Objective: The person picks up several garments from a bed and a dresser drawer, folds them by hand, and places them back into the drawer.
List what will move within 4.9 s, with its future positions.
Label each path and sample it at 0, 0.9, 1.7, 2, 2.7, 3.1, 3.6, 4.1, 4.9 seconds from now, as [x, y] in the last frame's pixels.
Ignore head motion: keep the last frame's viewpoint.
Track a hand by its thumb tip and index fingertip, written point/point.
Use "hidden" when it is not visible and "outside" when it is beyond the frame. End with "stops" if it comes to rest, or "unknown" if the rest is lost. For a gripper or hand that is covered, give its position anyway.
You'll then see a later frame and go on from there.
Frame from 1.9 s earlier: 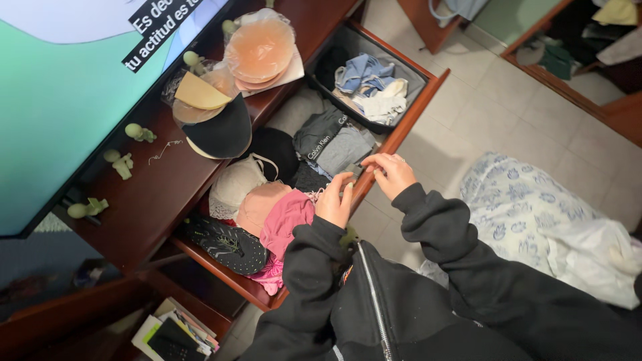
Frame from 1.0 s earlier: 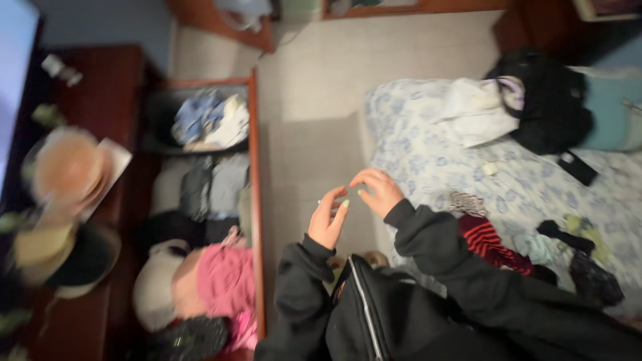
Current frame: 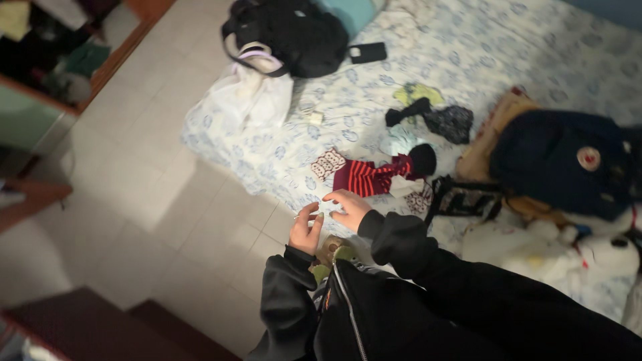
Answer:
lime green underwear with grey trim: [418, 94] [418, 94] [418, 94] [418, 94] [419, 94] [457, 80] [419, 98] [426, 83] [401, 146]
black sock: [406, 111] [406, 111] [406, 111] [406, 111] [409, 103] [442, 59] [381, 107] stops
left hand: [320, 217]/[316, 204] [369, 182]/[375, 169] [386, 138]/[395, 129] [389, 136]/[395, 128] [387, 123]/[392, 118] [427, 96]/[424, 69] [425, 70]/[426, 70] [402, 74]/[408, 62] [414, 119]/[416, 117]
right hand: [333, 214]/[326, 200] [396, 183]/[393, 172] [431, 134]/[429, 128] [415, 129]/[413, 121] [428, 98]/[437, 99] [467, 47]/[478, 40] [478, 34]/[489, 16] [490, 48]/[482, 55] [424, 130]/[414, 124]

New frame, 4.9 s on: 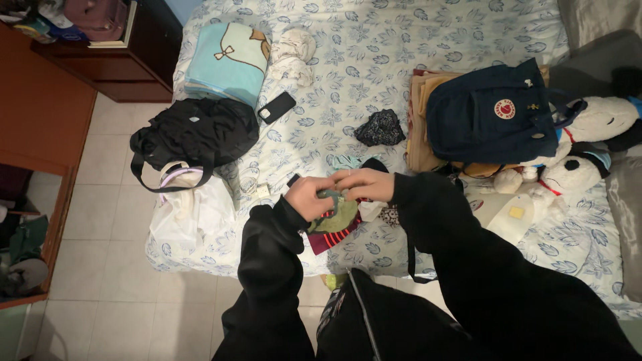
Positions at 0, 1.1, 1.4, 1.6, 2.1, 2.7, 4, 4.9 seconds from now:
lime green underwear with grey trim: [338, 213] [350, 190] [346, 195] [338, 203] [326, 195] [321, 187] [310, 176] [310, 222]
left hand: [331, 201]/[333, 196] [284, 215]/[279, 212] [287, 221]/[290, 216] [285, 229]/[287, 216] [266, 236]/[256, 237] [253, 221]/[236, 222] [275, 197]/[265, 183] [270, 233]/[273, 217]
right hand: [348, 198]/[337, 194] [406, 144]/[403, 150] [391, 157]/[405, 162] [391, 174]/[401, 166] [402, 165]/[405, 158] [397, 140]/[403, 136] [339, 160]/[337, 155] [316, 217]/[312, 205]

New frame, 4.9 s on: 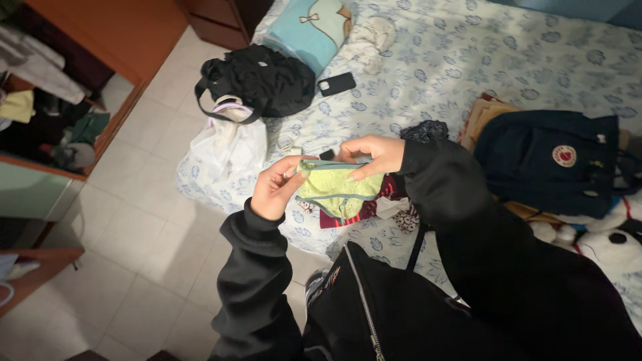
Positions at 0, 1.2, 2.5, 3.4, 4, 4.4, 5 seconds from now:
lime green underwear with grey trim: [339, 188] [214, 280] outside outside outside outside [205, 356]
left hand: [304, 175]/[312, 162] [189, 294]/[202, 274] outside outside outside outside [212, 356]/[204, 357]
right hand: [350, 180]/[350, 168] [263, 285]/[236, 278] [117, 343]/[111, 347] [148, 355]/[146, 360] outside outside outside/[196, 358]

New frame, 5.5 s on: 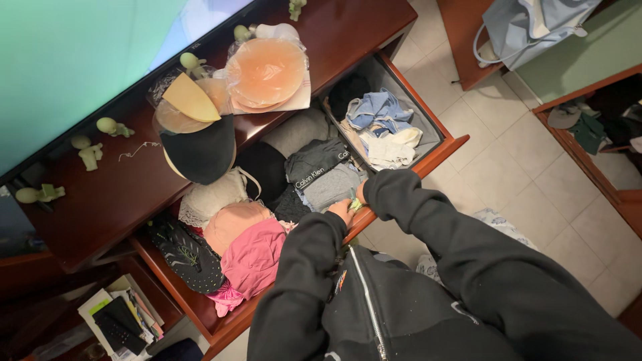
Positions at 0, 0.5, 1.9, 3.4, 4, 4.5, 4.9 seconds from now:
lime green underwear with grey trim: [355, 205] [353, 203] [341, 200] hidden hidden hidden hidden
left hand: [355, 208]/[354, 199] [354, 209]/[355, 215] [347, 209]/[344, 212] [463, 295]/[470, 296] outside outside outside
right hand: [363, 202]/[365, 198] [363, 199]/[358, 198] [349, 201]/[349, 199] [483, 325]/[489, 314] outside outside outside

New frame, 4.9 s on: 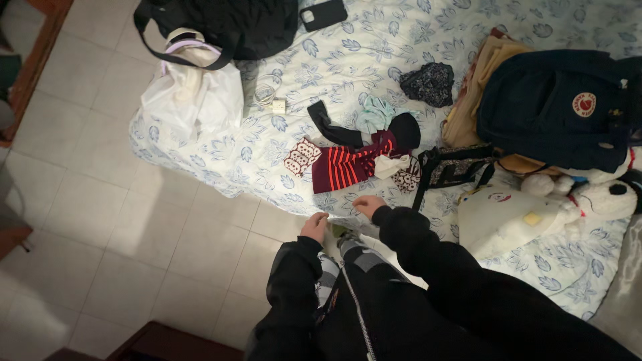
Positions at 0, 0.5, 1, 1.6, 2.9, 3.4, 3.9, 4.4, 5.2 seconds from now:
maroon and orange striped sports bra: [348, 166] [348, 166] [355, 158] [349, 158] [344, 135] [342, 135] [340, 133] [338, 117] [337, 99]
left hand: [327, 216]/[328, 212] [338, 200]/[333, 201] [343, 169]/[343, 170] [349, 157]/[341, 137] [273, 125]/[270, 137] [280, 141]/[270, 135] [250, 141]/[248, 129] [244, 128]/[255, 117] [270, 126]/[275, 118]
right hand: [352, 206]/[349, 202] [355, 187]/[352, 181] [360, 181]/[356, 160] [352, 180]/[347, 138] [402, 109]/[401, 105] [401, 117]/[414, 109] [423, 100]/[433, 94] [435, 83]/[424, 81] [410, 107]/[413, 98]

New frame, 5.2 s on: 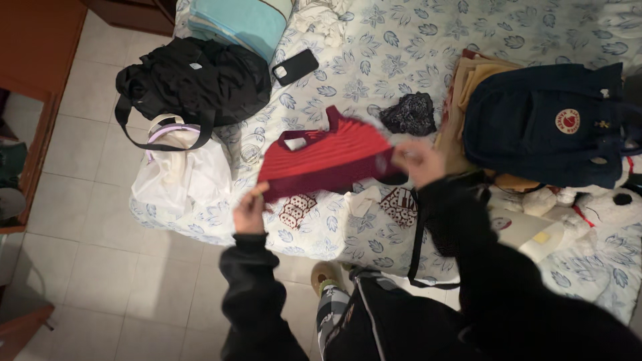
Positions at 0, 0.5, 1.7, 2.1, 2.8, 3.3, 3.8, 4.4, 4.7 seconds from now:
maroon and orange striped sports bra: [323, 158] [323, 188] [315, 185] [307, 186] [298, 185] [306, 188] [303, 183] [319, 209] [321, 201]
left hand: [260, 195]/[265, 186] [305, 225]/[299, 217] [343, 212]/[340, 205] [301, 223]/[299, 221] [289, 228]/[286, 227] [295, 207]/[285, 207] [292, 204]/[291, 203] [305, 224]/[302, 217] [308, 210]/[302, 202]
right hand: [397, 158]/[398, 149] [365, 218]/[362, 210] [333, 175]/[337, 156] [292, 177]/[295, 157] [298, 134]/[291, 130] [318, 178]/[324, 170] [321, 195]/[318, 186] [341, 189]/[334, 186] [337, 192]/[333, 178]

